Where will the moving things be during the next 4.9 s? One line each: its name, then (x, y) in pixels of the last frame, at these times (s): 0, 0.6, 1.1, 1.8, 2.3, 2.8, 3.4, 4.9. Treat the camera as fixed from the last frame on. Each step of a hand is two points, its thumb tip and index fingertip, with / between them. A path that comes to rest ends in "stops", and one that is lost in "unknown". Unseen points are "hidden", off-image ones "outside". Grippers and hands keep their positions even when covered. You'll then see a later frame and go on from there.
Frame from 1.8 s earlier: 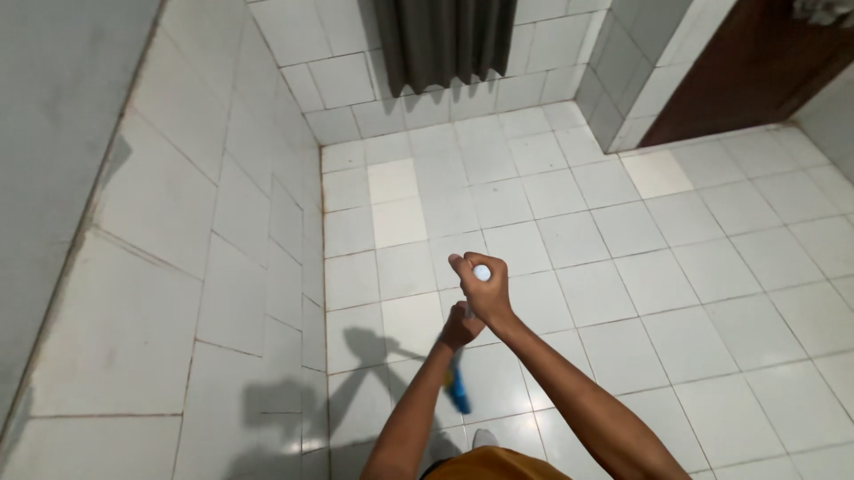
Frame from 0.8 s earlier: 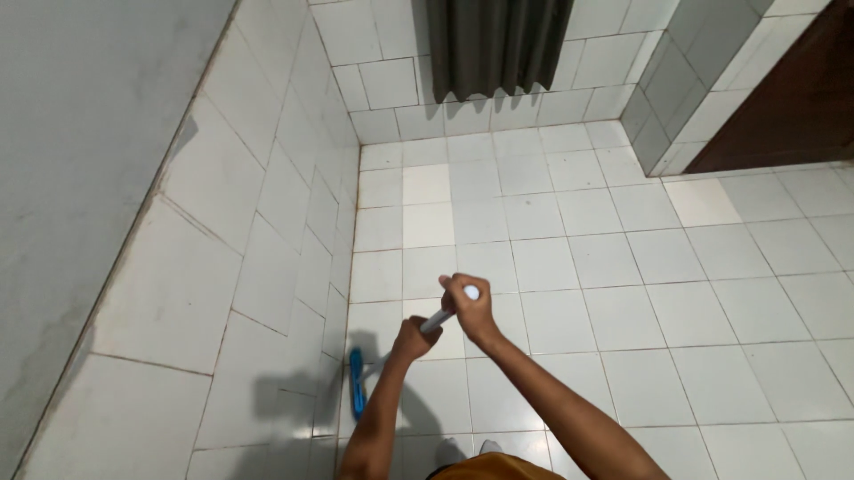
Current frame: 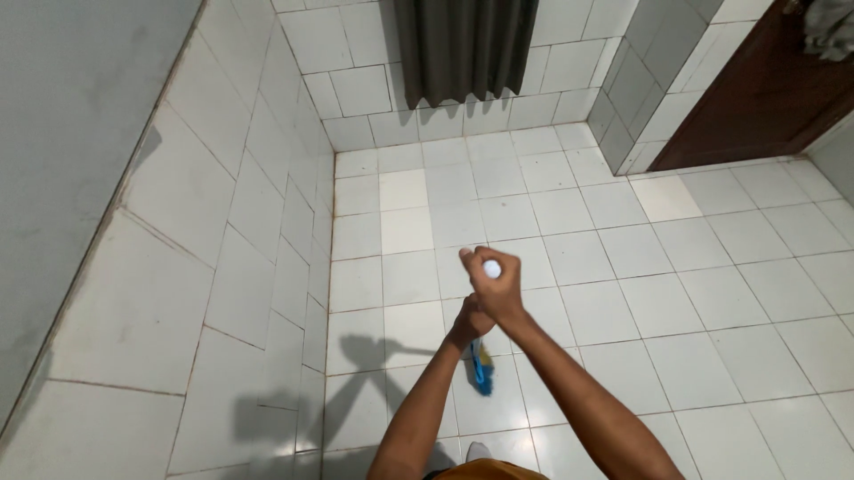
blue broom with a pale handle: (478, 320) (395, 349) (460, 338) (435, 329) (409, 365) (450, 390) (403, 426) (396, 428)
left hand: (497, 310)/(500, 300) (433, 330)/(424, 335) (484, 328)/(479, 334) (463, 314)/(455, 318) (444, 351)/(434, 356) (476, 371)/(475, 370) (441, 393)/(430, 399) (429, 391)/(417, 397)
right hand: (466, 253)/(478, 280) (440, 270)/(448, 295) (456, 277)/(469, 305) (455, 262)/(464, 292) (438, 292)/(438, 314) (434, 341)/(453, 370) (423, 379)/(436, 416) (423, 356)/(425, 383)

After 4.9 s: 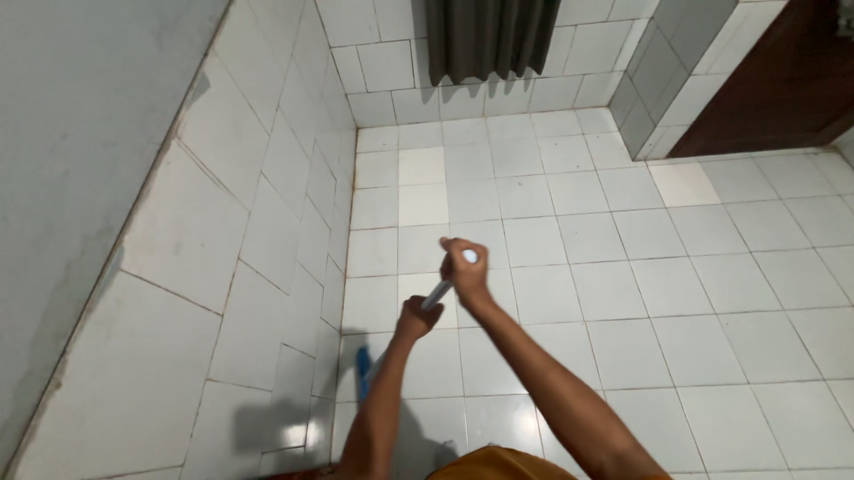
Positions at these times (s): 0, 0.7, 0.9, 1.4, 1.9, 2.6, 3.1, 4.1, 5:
blue broom with a pale handle: (414, 320) (470, 331) (491, 333) (516, 315) (515, 279) (537, 172) (555, 116) (583, 38) outside
left hand: (443, 305)/(432, 312) (490, 318)/(486, 319) (514, 316)/(510, 305) (539, 308)/(526, 311) (530, 280)/(517, 289) (548, 191)/(537, 203) (563, 139)/(551, 147) (583, 66)/(571, 69) outside/(569, 5)
right hand: (443, 240)/(443, 261) (465, 258)/(474, 285) (465, 274)/(475, 299) (546, 248)/(555, 285) (586, 194)/(589, 226) (599, 70)/(600, 96) (616, 18)/(616, 39) outside outside

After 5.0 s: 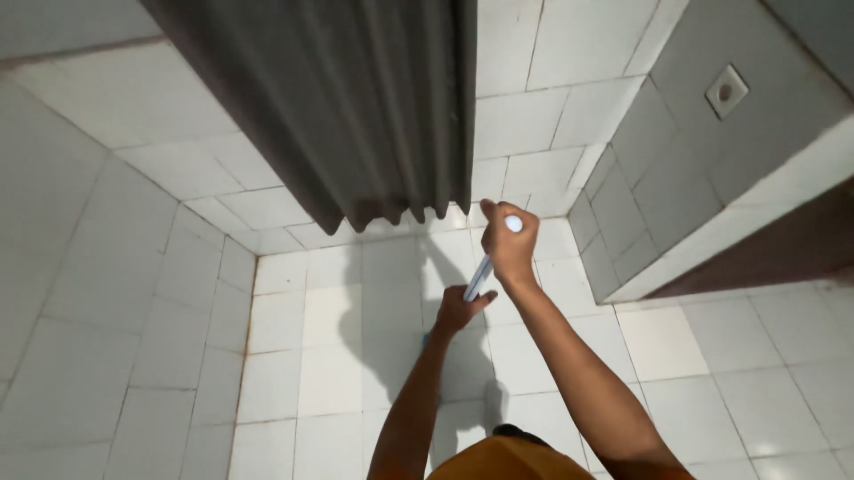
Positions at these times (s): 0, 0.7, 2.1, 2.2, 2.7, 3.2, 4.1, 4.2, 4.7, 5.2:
blue broom with a pale handle: (462, 308) (484, 166) (521, 91) (528, 85) (488, 71) (511, 94) (578, 54) (553, 55) (490, 108) (556, 86)
left hand: (494, 297)/(472, 309) (496, 173)/(491, 186) (539, 111)/(531, 121) (546, 105)/(537, 114) (506, 97)/(496, 112) (523, 120)/(518, 129) (589, 85)/(578, 96) (569, 84)/(562, 90) (502, 134)/(497, 136) (566, 103)/(564, 97)
right hand: (486, 200)/(483, 230) (483, 63)/(489, 79) (532, 4)/(538, 26) outside/(536, 17) outside (555, 1)/(560, 30) outside outside (533, 35)/(542, 56) (547, 9)/(552, 24)

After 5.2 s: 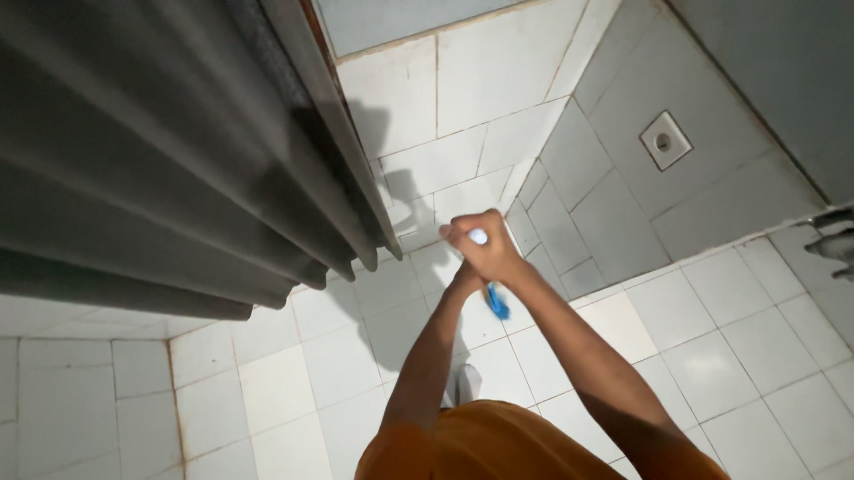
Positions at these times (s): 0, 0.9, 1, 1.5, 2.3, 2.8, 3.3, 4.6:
blue broom with a pale handle: (480, 271) (385, 302) (396, 293) (467, 264) (365, 353) (445, 324) (469, 313) (503, 308)
left hand: (497, 251)/(492, 230) (408, 286)/(404, 289) (417, 282)/(411, 278) (484, 257)/(475, 245) (395, 331)/(391, 331) (461, 312)/(457, 303) (479, 280)/(479, 277) (510, 295)/(511, 272)
right hand: (447, 231)/(459, 245) (416, 235)/(430, 261) (419, 231)/(434, 258) (454, 220)/(460, 244) (407, 290)/(425, 319) (436, 286)/(453, 314) (447, 288)/(465, 310) (493, 278)/(507, 295)

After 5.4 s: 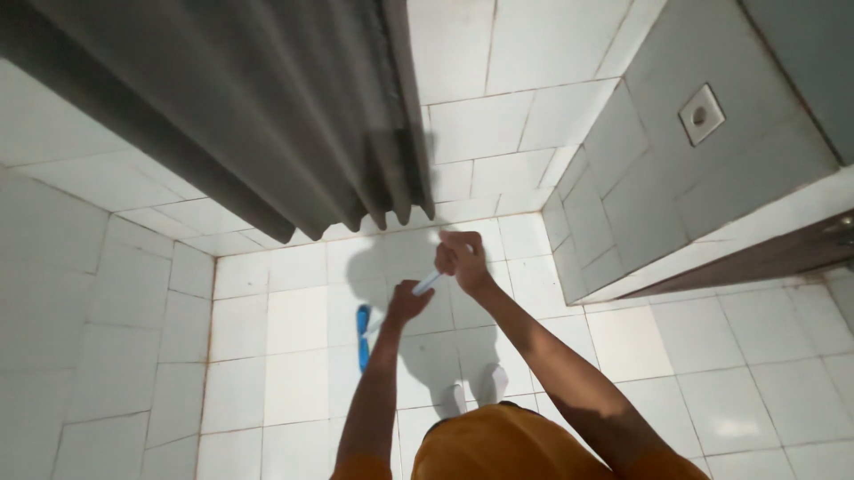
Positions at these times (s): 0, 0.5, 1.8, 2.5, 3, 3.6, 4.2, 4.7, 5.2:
blue broom with a pale handle: (406, 300) (478, 303) (457, 315) (456, 287) (430, 318) (534, 306) (427, 329) (489, 325) (498, 306)
left hand: (432, 291)/(428, 292) (502, 296)/(488, 282) (479, 306)/(469, 301) (482, 275)/(474, 282) (453, 307)/(446, 310) (538, 277)/(540, 274) (451, 317)/(447, 316) (506, 314)/(496, 313) (518, 284)/(512, 296)
right hand: (443, 233)/(454, 262) (470, 253)/(482, 283) (455, 270)/(468, 301) (510, 217)/(526, 246) (472, 250)/(487, 281) (530, 259)/(530, 275) (502, 275)/(508, 308) (504, 278)/(513, 309) (497, 245)/(518, 272)

